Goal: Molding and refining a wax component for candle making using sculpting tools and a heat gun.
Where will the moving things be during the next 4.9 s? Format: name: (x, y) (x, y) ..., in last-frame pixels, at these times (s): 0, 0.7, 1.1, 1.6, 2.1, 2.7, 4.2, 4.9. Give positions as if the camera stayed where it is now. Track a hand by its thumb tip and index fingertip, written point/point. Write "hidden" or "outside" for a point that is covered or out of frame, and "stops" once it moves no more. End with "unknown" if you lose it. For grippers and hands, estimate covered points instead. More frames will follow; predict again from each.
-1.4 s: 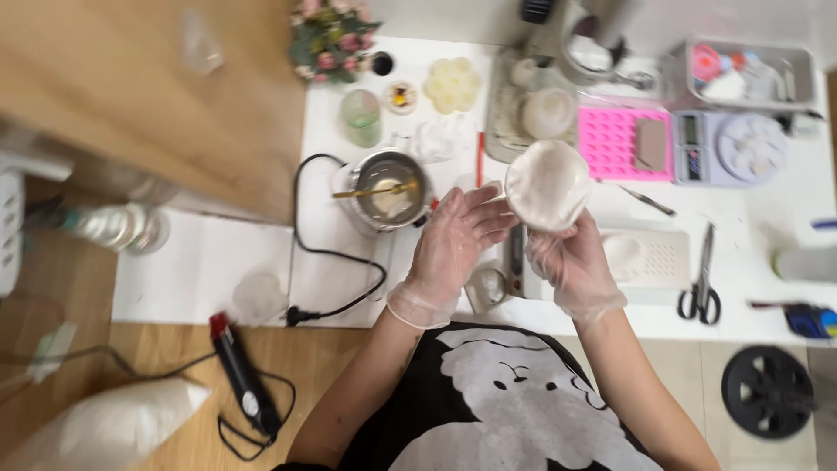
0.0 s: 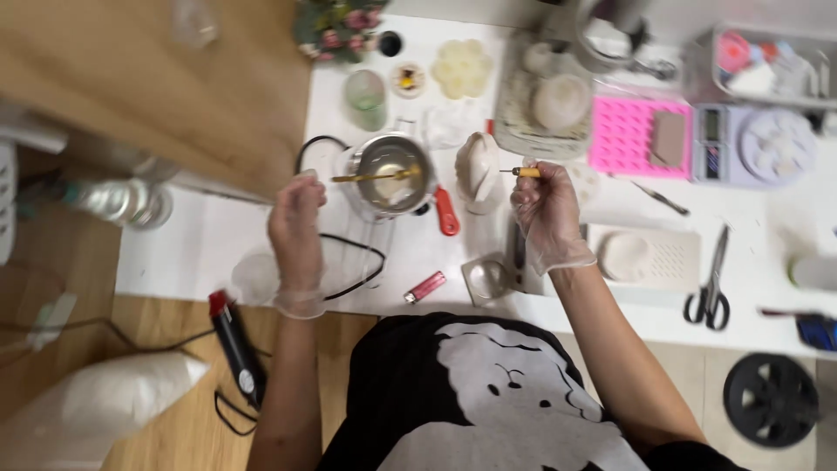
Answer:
white wax dish with crimped rim: (479, 171) (393, 170) (388, 176) (376, 179) (398, 166) (416, 141) (378, 168) (401, 128)
yellow-handled needle tool: (524, 171) (440, 146) (420, 148) (394, 148) (439, 141) (449, 135) (413, 145) (442, 120)
left hand: (308, 190)/(312, 180) (337, 171)/(335, 175) (338, 168)/(333, 174) (340, 168)/(336, 173) (335, 163)/(332, 169) (333, 169)/(329, 173) (333, 173)/(326, 170) (329, 169)/(323, 168)
right hand: (541, 165)/(534, 167) (439, 136)/(441, 140) (409, 143)/(416, 151) (382, 154)/(393, 153) (448, 126)/(444, 133) (453, 128)/(452, 128) (404, 139)/(408, 146) (455, 107)/(453, 114)

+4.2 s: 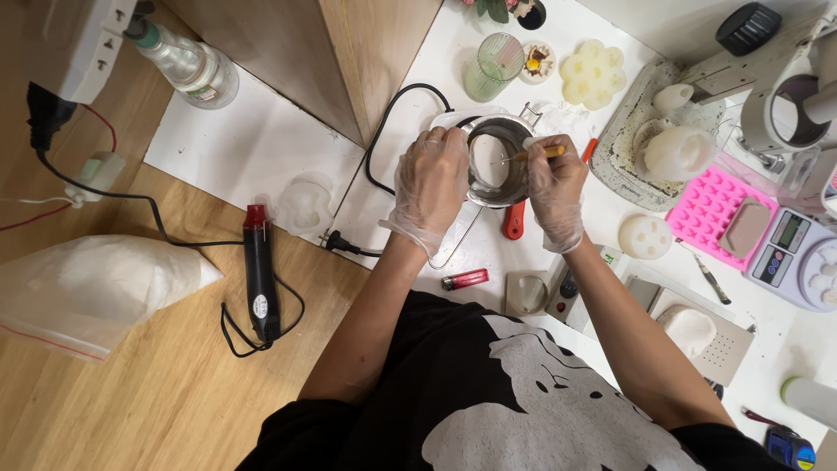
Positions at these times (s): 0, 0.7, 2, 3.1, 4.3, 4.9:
white wax dish with crimped rim: (489, 160) (537, 131) (580, 127) (567, 144) stops
yellow-handled needle tool: (539, 153) (586, 144) hidden (599, 163) stops
gold spoon: hidden hidden (479, 150) (499, 162) (536, 170) (495, 153)
left hand: (462, 152)/(458, 146) (460, 146)/(456, 143) (464, 145)/(459, 146) (468, 159)/(467, 161) (520, 185)/(514, 191) (473, 166)/(465, 170)
right hand: (534, 144)/(532, 152) (607, 137)/(602, 144) (609, 137)/(609, 136) (601, 153)/(601, 156) stops

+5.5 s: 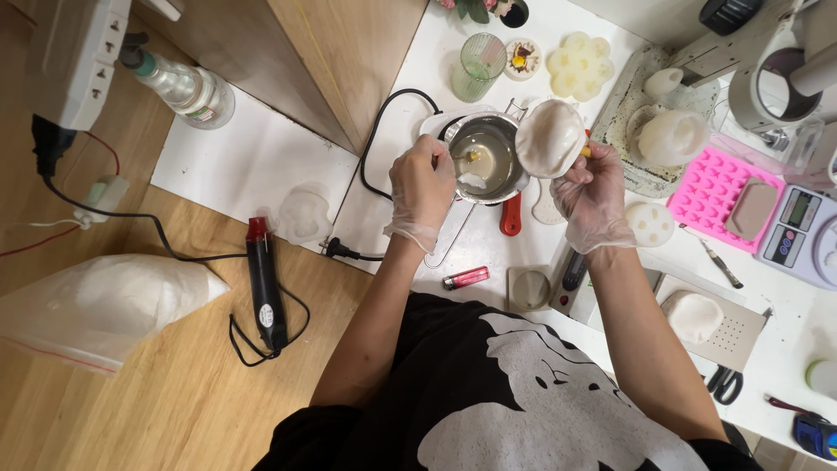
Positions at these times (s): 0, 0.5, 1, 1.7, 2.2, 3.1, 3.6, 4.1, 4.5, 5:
white wax dish with crimped rim: (551, 139) (556, 135) (552, 137) (548, 135) (549, 135) (554, 131) (537, 127) (541, 126) (550, 129) (543, 131)
gold spoon: (463, 158) (455, 154) (478, 163) (508, 166) (466, 159) (474, 166) stops
left hand: (445, 153)/(443, 156) (422, 155)/(418, 155) (454, 168)/(450, 168) (497, 189)/(492, 192) (457, 175)/(452, 181) (436, 160)/(412, 143) (455, 122)/(446, 101) (569, 52)/(588, 68) (579, 51)/(589, 99) (544, 67)/(563, 108)

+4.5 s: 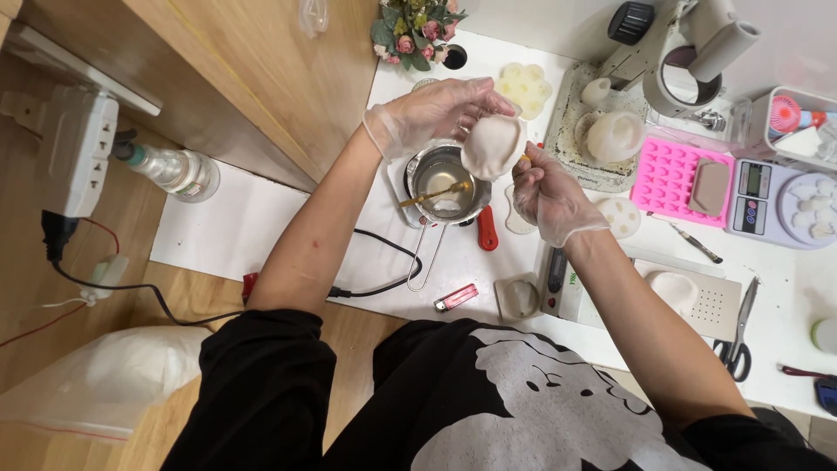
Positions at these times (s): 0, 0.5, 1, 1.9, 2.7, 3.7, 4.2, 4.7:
white wax dish with crimped rim: (494, 147) (486, 150) (477, 153) (496, 183) (510, 197) (639, 232) (643, 230) (636, 233)
yellow-handled needle tool: (524, 158) (516, 162) (510, 162) hidden hidden (718, 291) (739, 297) (739, 297)
white wax dish with flat base: (672, 292) (672, 292) (672, 292) (672, 292) (672, 292) (672, 292) (652, 279) (759, 282)
left hand: (488, 79)/(511, 116) (468, 97)/(495, 127) (450, 108)/(478, 128) (458, 147)/(495, 153) (480, 175)/(514, 178) (605, 197)/(634, 207) stops
right hand: (528, 144)/(530, 154) (524, 142)/(521, 158) (519, 143)/(515, 158) (499, 165)/(480, 169) (520, 154)/(494, 168) (709, 302)/(716, 289) (622, 309)/(648, 249) (772, 285)/(736, 250)

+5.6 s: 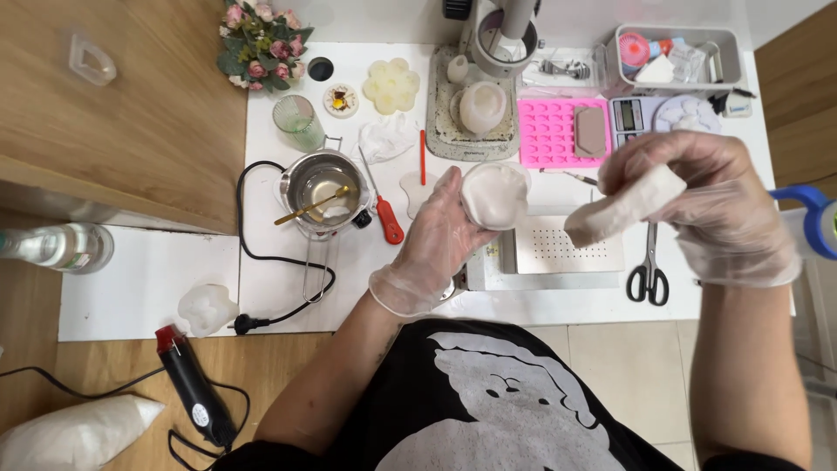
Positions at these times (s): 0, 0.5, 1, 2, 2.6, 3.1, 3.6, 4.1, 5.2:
white wax dish with crimped rim: (496, 195) (500, 197) (489, 196) (514, 192) (569, 178) (577, 173) (580, 168) (563, 158) (556, 153)
white wax dish with flat base: (625, 205) (534, 217) (522, 199) (513, 226) (569, 204) (578, 199) (580, 194) (565, 191) (555, 185)
left hand: (449, 168)/(488, 163) (472, 164)/(523, 173) (502, 188)/(523, 175) (508, 220)/(514, 201) (575, 200)/(567, 183) (580, 190)/(571, 173) (587, 186)/(579, 167) (572, 181)/(558, 166) (561, 173)/(556, 161)
right hand: (646, 208)/(640, 173) (535, 209)/(512, 187) (527, 169)/(519, 149) (518, 237)/(524, 203) (587, 204)/(581, 181) (591, 198)/(588, 173) (593, 193)/(589, 167) (585, 192)/(584, 174) (575, 193)/(577, 176)

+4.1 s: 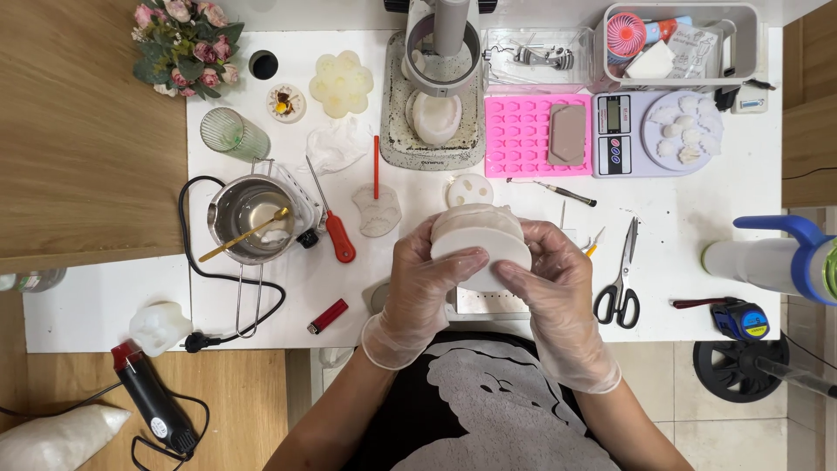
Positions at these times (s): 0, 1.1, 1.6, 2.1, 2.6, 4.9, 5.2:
white wax dish with flat base: (480, 255) (469, 246) (463, 241) (469, 238) (457, 232) (686, 97) (729, 120)
left hand: (479, 254)/(476, 222) (467, 244)/(473, 216) (458, 239)/(467, 213) (468, 238)/(468, 215) (452, 227)/(458, 208) (401, 173)/(477, 157) (383, 186)/(458, 160)
right hand: (497, 264)/(503, 235) (487, 262)/(497, 234) (482, 257)/(496, 228) (490, 241)/(493, 232) (480, 247)/(489, 207) (732, 108)/(707, 16) outside/(750, 73)

